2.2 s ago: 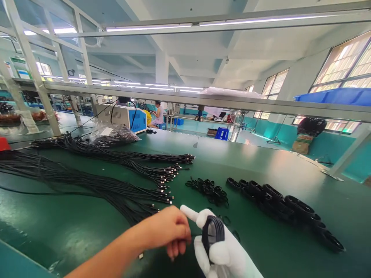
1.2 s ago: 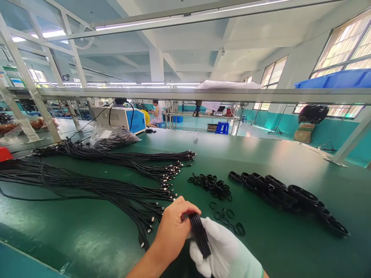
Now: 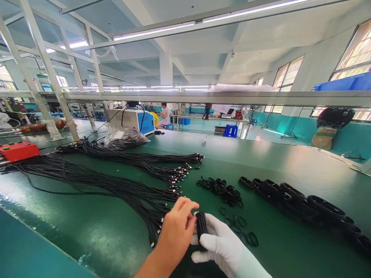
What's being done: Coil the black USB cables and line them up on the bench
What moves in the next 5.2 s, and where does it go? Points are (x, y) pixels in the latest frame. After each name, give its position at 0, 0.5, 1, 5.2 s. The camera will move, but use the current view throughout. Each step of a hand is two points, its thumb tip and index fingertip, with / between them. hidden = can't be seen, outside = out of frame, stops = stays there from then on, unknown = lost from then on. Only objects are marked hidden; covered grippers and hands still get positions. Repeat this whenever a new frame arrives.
black USB cable: (202, 229) (202, 230) (201, 232) (168, 209)
left hand: (191, 218)/(199, 213) (206, 233)/(198, 236) (189, 227)/(197, 220) (138, 179)/(143, 178)
right hand: (202, 238)/(192, 218) (199, 243)/(191, 227) (201, 246)/(192, 226) unknown

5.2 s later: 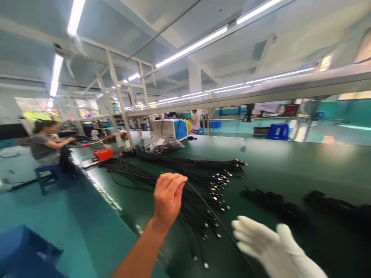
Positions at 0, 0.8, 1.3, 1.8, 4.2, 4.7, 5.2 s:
black USB cable: (213, 215) (254, 261) (271, 243) outside (267, 255) outside (257, 262)
left hand: (183, 181)/(187, 180) (250, 238)/(255, 250) (215, 238)/(219, 245) (241, 229)/(237, 243) (228, 229)/(231, 242) (244, 263)/(238, 256) (229, 240)/(235, 254)

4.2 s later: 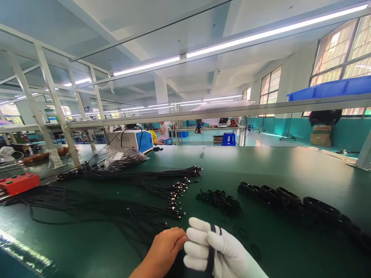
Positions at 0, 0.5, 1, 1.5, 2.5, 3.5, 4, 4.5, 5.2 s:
black USB cable: (212, 249) (205, 277) (206, 259) (209, 247) outside (205, 276) outside outside (205, 269)
left hand: (186, 236)/(188, 249) (197, 265)/(191, 261) (187, 247)/(191, 260) (195, 272)/outside (192, 258)/(188, 266) (197, 277)/(198, 270) unknown
right hand: (212, 237)/(203, 230) (197, 277)/outside (202, 242)/(192, 232) (201, 232)/(195, 222) (196, 270)/outside outside unknown

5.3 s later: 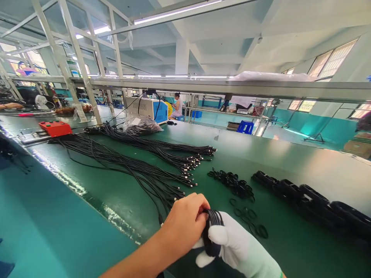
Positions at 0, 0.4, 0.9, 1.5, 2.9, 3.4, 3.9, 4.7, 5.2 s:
black USB cable: (212, 232) (211, 228) (206, 232) (204, 234) hidden (230, 218) (213, 222) (230, 224) (221, 227)
left hand: (201, 214)/(209, 215) (200, 215)/(203, 211) (197, 219)/(199, 213) (198, 219)/(202, 216) unknown
right hand: (210, 231)/(193, 223) (203, 226)/(194, 219) (196, 231)/(190, 227) (197, 231)/(191, 233) unknown

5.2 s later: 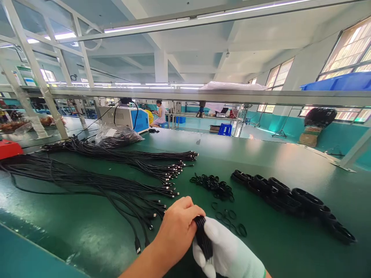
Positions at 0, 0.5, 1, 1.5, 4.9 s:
black USB cable: (203, 237) (200, 236) (197, 229) (194, 234) hidden
left hand: (189, 218)/(205, 219) (187, 220)/(202, 217) (188, 222)/(197, 209) (194, 217)/(196, 214) (122, 189)/(121, 183)
right hand: (201, 220)/(187, 229) (201, 218)/(188, 232) (198, 209)/(183, 224) (192, 219)/(182, 222) unknown

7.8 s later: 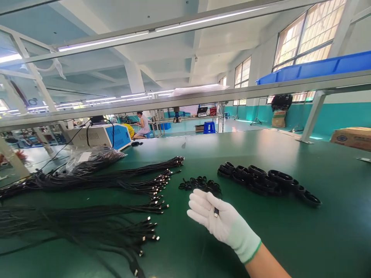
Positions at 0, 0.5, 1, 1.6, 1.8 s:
black USB cable: (206, 232) (194, 264) (205, 233) (189, 251) (197, 245)
right hand: (207, 191)/(199, 194) (191, 256)/(172, 264) (203, 211)/(199, 216) outside/(188, 265) (200, 239)/(193, 236)

